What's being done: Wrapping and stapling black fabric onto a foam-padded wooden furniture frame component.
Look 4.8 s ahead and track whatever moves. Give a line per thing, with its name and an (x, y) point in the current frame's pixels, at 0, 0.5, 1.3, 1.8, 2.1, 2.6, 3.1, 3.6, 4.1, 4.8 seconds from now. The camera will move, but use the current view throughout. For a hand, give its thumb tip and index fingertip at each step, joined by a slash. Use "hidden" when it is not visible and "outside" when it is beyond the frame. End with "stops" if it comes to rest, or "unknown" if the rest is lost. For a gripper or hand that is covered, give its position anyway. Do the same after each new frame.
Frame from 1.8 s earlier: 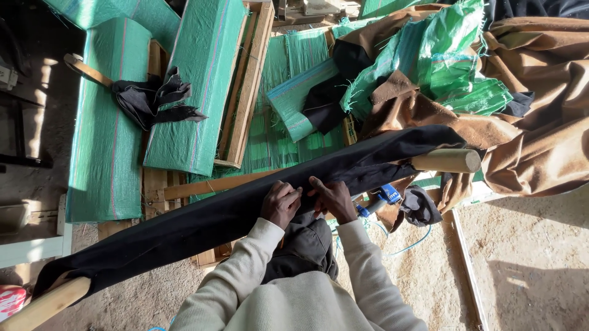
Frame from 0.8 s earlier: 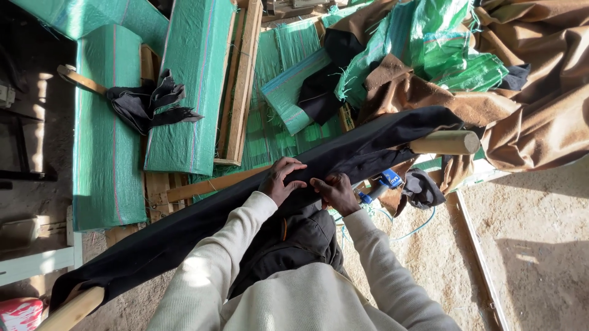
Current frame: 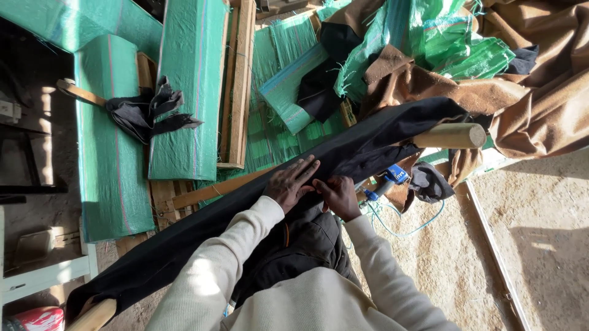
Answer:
black fabric-covered wooden frame: (267, 195) (289, 175) (307, 178) (301, 169) (303, 164) (313, 155) (316, 154) (330, 148) (334, 157) (327, 161)
left hand: (313, 188)/(319, 163) (307, 181)/(304, 156) (306, 153)/(312, 149) (325, 149)/(334, 138) (333, 144)/(340, 133) (335, 154)/(336, 136) (346, 176)/(339, 139) (347, 175)/(341, 135) (330, 186)/(349, 156) (331, 184)/(338, 183)
right hand: (314, 181)/(318, 195) (316, 176)/(320, 195) (316, 175)/(323, 190) (322, 182)/(326, 193) (324, 182)/(323, 191) (326, 191)/(321, 194) (329, 188)/(326, 196) (331, 178)/(332, 190) (330, 182)/(335, 194) (324, 185)/(326, 194)

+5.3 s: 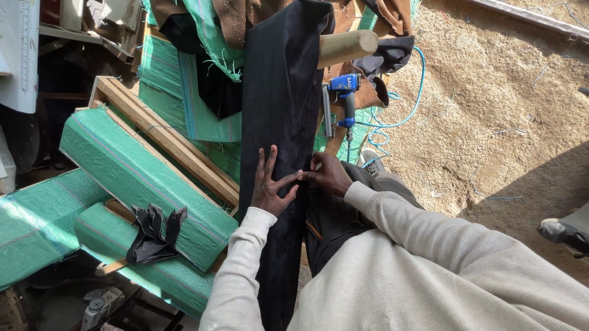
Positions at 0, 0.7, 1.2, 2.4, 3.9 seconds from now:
blue pneumatic staple gun: (342, 95) (343, 93) (349, 95) (320, 190) (320, 199)
right hand: (300, 176)/(313, 170) (346, 106)/(365, 100) (345, 111)/(358, 101) (329, 196)/(325, 181) (328, 203)/(326, 192)

